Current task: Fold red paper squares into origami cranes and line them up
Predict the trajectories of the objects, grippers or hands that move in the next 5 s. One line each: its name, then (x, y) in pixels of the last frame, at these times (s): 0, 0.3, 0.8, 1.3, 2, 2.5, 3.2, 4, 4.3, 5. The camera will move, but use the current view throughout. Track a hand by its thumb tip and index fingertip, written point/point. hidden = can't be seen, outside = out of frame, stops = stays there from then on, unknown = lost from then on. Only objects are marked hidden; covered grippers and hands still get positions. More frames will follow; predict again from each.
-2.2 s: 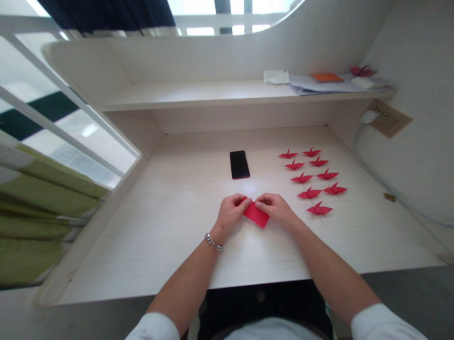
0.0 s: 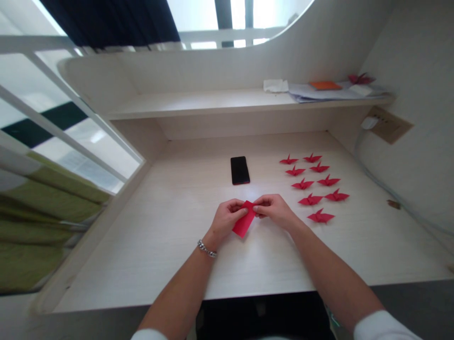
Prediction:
right hand: (253, 209)/(252, 208) (255, 210)/(252, 205) (256, 208)/(253, 205) (256, 209)/(253, 205) (252, 212)/(251, 212) (256, 212)/(253, 212) (253, 212)/(253, 211) (254, 210)/(252, 209) (253, 212)/(253, 211) (253, 205)/(255, 195)

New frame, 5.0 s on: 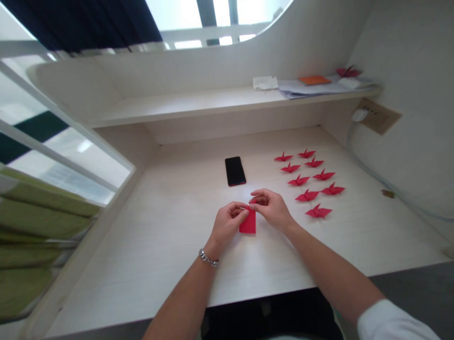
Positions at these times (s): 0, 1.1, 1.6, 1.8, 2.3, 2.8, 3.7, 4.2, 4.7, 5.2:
right hand: (250, 207)/(251, 195) (250, 206)/(252, 207) (251, 206)/(251, 207) (251, 207)/(251, 207) (251, 207)/(251, 207) (251, 206)/(250, 205) (250, 208)/(251, 211) (249, 206)/(248, 207) (248, 208)/(246, 211) (247, 207)/(244, 209)

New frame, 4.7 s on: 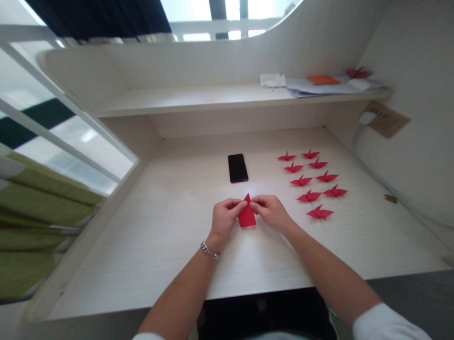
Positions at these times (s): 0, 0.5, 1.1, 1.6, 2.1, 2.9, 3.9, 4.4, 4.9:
red origami paper sheet: (247, 213) (246, 212) (248, 215) (250, 222) (259, 204) (254, 209) (249, 209) (248, 214) (249, 216)
right hand: (250, 205)/(247, 208) (248, 204)/(246, 206) (249, 206)/(249, 210) (250, 203)/(250, 204) (266, 186)/(266, 188) (259, 193)/(261, 197) (253, 204)/(253, 204) (256, 200)/(250, 205) (250, 209)/(248, 207)

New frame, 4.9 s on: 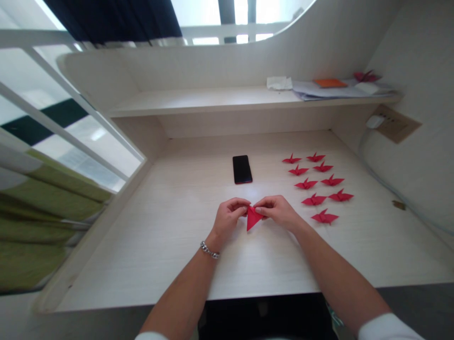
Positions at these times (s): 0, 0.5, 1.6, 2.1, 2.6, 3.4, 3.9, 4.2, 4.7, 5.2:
red origami paper sheet: (253, 217) (253, 219) (255, 219) (255, 219) (254, 220) (252, 220) (252, 217) (252, 218) (254, 213) (253, 206)
left hand: (249, 208)/(250, 205) (253, 211)/(251, 204) (256, 211)/(257, 210) (256, 213)/(257, 211) (257, 212)/(256, 213) (256, 212)/(255, 212) (254, 209)/(255, 209) (255, 210)/(256, 209) (252, 207)/(252, 210) (246, 199)/(248, 201)
right hand: (255, 211)/(252, 209) (255, 212)/(252, 211) (256, 207)/(258, 198) (256, 207)/(257, 199) (255, 208)/(257, 201) (256, 203)/(255, 208) (257, 199)/(257, 205) (255, 203)/(257, 206) (256, 202)/(258, 205) (260, 196)/(261, 200)

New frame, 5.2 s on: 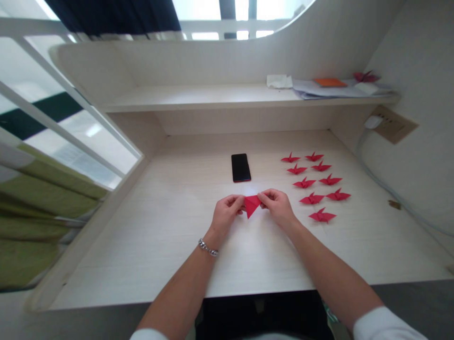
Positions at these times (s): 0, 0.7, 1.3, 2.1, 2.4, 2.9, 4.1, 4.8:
red origami paper sheet: (251, 204) (252, 214) (246, 205) (254, 216) (253, 213) (253, 206) (250, 199) (252, 200)
left hand: (244, 197)/(246, 200) (251, 206)/(252, 210) (243, 198)/(243, 200) (249, 209)/(250, 206) (249, 208)/(247, 202) (249, 205)/(246, 199) (254, 212)/(248, 204) (246, 197)/(248, 196)
right hand: (258, 194)/(259, 198) (254, 208)/(253, 210) (258, 200)/(258, 202) (262, 207)/(262, 210) (260, 197)/(264, 204) (253, 201)/(255, 208) (251, 204)/(251, 202) (258, 202)/(251, 201)

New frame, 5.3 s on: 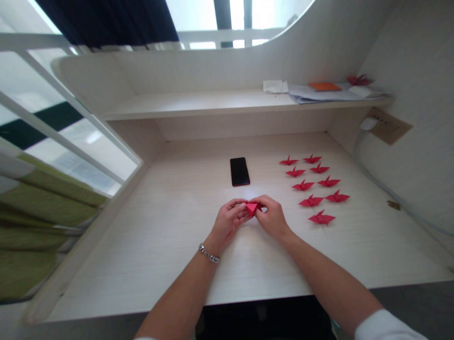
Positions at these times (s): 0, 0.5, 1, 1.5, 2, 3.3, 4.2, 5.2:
left hand: (245, 204)/(247, 202) (248, 208)/(247, 203) (249, 209)/(248, 203) (244, 204)/(243, 203) (248, 207)/(245, 200) (253, 210)/(251, 206) (246, 204)/(247, 208) (247, 206)/(245, 205)
right hand: (255, 208)/(249, 204) (253, 208)/(249, 206) (254, 209)/(249, 205) (254, 203)/(252, 198) (253, 204)/(255, 197) (253, 203)/(254, 199) (252, 204)/(255, 201) (251, 208)/(254, 197)

